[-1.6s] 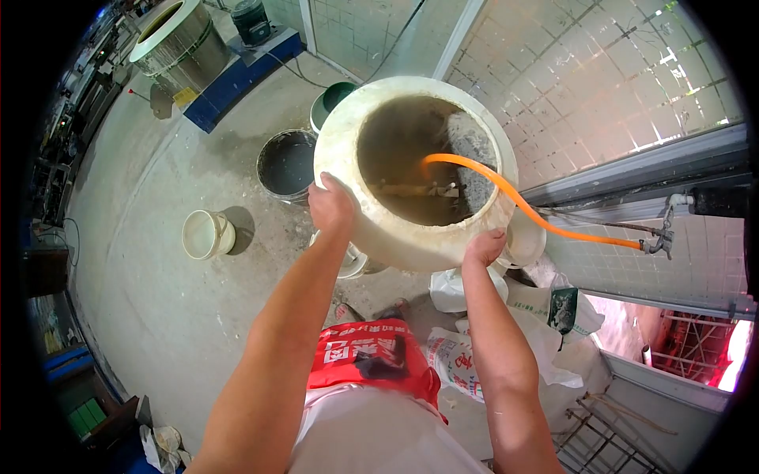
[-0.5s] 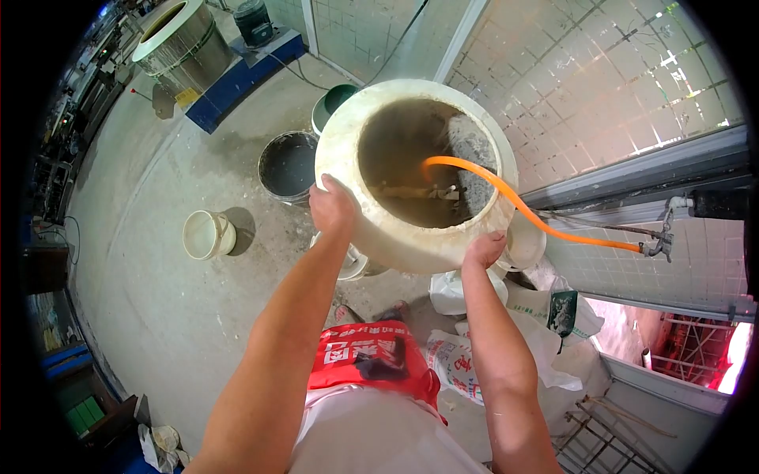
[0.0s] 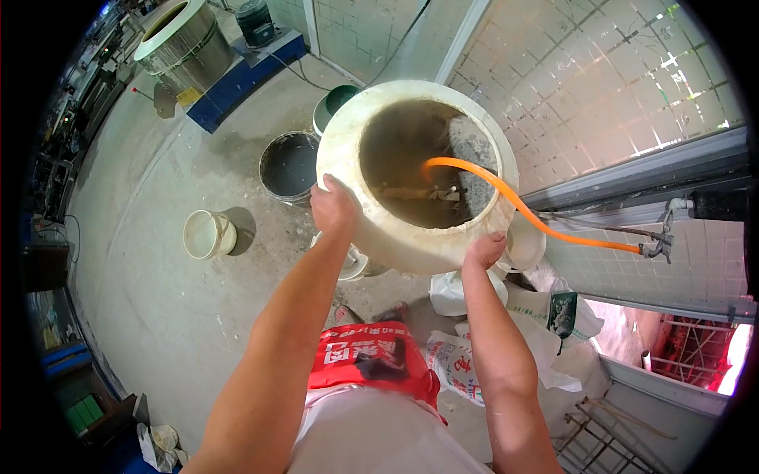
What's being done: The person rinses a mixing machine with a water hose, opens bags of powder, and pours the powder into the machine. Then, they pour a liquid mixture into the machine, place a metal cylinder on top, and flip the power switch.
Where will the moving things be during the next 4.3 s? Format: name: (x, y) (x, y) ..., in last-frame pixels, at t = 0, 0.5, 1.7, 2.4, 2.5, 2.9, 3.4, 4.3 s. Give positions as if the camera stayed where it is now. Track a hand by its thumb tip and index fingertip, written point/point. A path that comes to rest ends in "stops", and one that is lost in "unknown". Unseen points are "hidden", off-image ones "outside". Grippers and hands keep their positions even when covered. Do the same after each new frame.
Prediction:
right hand: (501, 232)/(499, 233) (502, 231)/(499, 233) (502, 231)/(499, 233) (502, 231)/(499, 233) (502, 231)/(498, 233) (502, 232)/(498, 233) (502, 231)/(498, 234) (498, 252)/(494, 247)

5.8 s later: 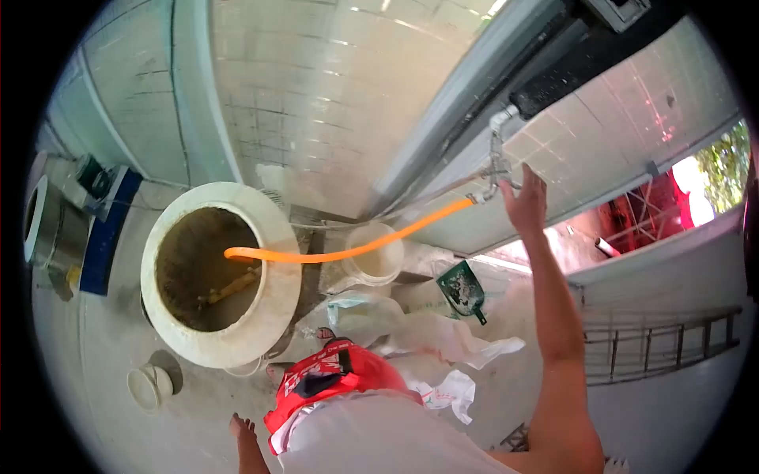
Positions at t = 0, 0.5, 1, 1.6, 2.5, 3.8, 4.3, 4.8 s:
orange water hose: (350, 252) (350, 252) (350, 252) (345, 242) (421, 222) (437, 238) stops
white powder sack with red print: (436, 389) (436, 389) (436, 389) (436, 389) (436, 389) (436, 389) (406, 376) (409, 382)
left hand: (235, 412)/(238, 414) (240, 406)/(242, 407) (253, 431)/(256, 431) (288, 449)/(292, 450) (240, 419)/(239, 421) (364, 389)/(362, 382) (446, 382)/(445, 365) (453, 392)/(446, 390)
right hand: (504, 182)/(524, 165) (501, 176)/(515, 169) (310, 252)/(304, 228) (238, 249)/(236, 239) (411, 223)/(411, 211) (442, 430)/(451, 426) (461, 397)/(470, 391) (482, 403)/(480, 401)

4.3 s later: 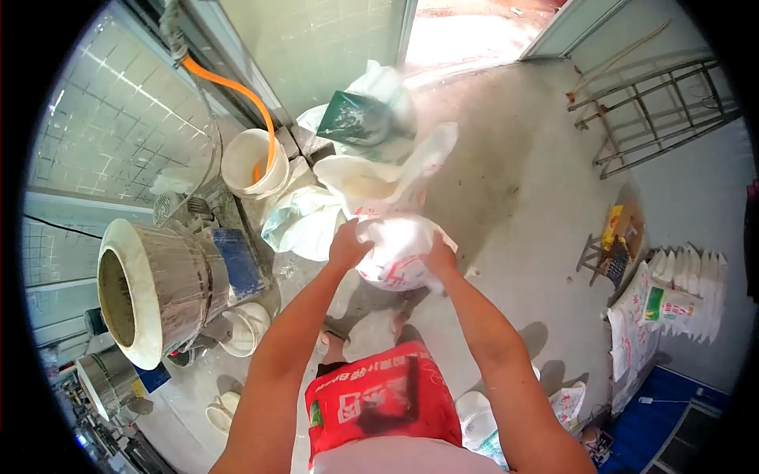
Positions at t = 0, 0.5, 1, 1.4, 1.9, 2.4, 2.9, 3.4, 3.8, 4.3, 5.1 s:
white powder sack with red print: (401, 251) (422, 246) (412, 240) (400, 252) (402, 252) (414, 255) (408, 255) (415, 263) (409, 247) (398, 245) (409, 252)
left hand: (369, 243)/(356, 222) (390, 252)/(383, 254) (383, 239)/(381, 242) (367, 193)/(366, 199) (358, 272)/(352, 262) (399, 262)/(386, 268) (363, 309)/(355, 308) (375, 267)/(372, 257) (359, 237)/(363, 240) (327, 210)/(353, 206) (341, 287)/(346, 279)
right hand: (425, 251)/(437, 234) (447, 248)/(447, 245) (413, 253)/(413, 253) (404, 315)/(406, 313) (447, 259)/(447, 250) (454, 261)/(459, 248) (479, 214)/(480, 209) (462, 262)/(464, 257) (465, 230)/(461, 231) (464, 251)/(454, 253) (476, 261)/(474, 258)

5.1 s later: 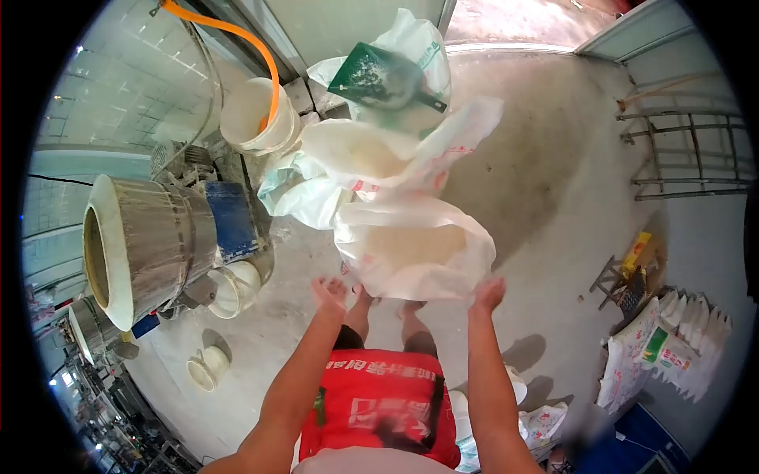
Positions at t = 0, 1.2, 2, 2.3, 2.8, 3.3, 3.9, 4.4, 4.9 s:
left hand: (327, 274)/(335, 266) (366, 234)/(360, 237) (359, 213)/(346, 193) (360, 222)/(361, 222) (385, 202)/(385, 194) (375, 238)/(362, 238) (357, 227)/(345, 220) (360, 210)/(354, 207) (474, 250)/(466, 248)
right hand: (491, 272)/(489, 267) (466, 245)/(479, 253) (453, 223)/(460, 210) (480, 200)/(483, 200) (472, 252)/(468, 250) (462, 242)/(469, 239) (461, 253)/(464, 257) (469, 261)/(468, 254) (484, 349)/(487, 343)

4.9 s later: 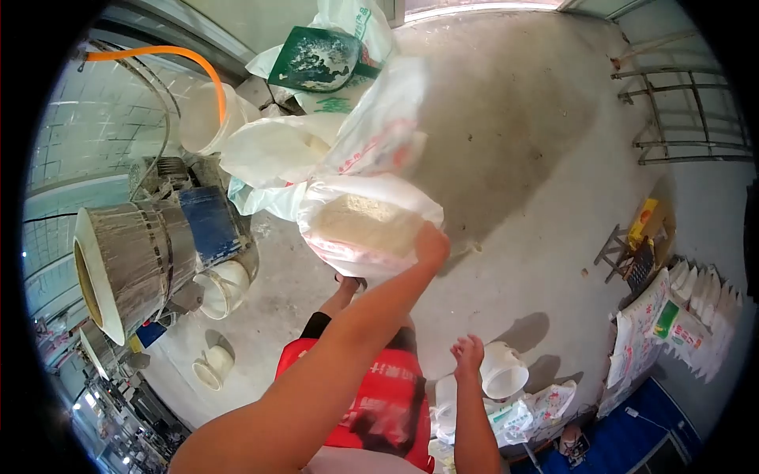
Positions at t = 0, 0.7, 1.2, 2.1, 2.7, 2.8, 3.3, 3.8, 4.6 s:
white powder sack with red print: (368, 225) (341, 232) (320, 230) (315, 231) (325, 279) (325, 291) (295, 359) (218, 386) (67, 349)
left hand: (442, 232)/(434, 231) (391, 253)/(384, 247) (328, 256)/(326, 252) (313, 262)/(307, 257) (294, 316)/(289, 311) (290, 332)/(286, 325) (255, 439)/(252, 434) (185, 465)/(186, 460) unknown
right hand: (464, 341)/(468, 334) (460, 356)/(465, 349) (415, 252)/(423, 250) (403, 249)/(404, 257) (424, 299)/(432, 311) (429, 313)/(436, 325) (439, 375)/(431, 372) (377, 417)/(373, 398) (88, 379)/(90, 361)

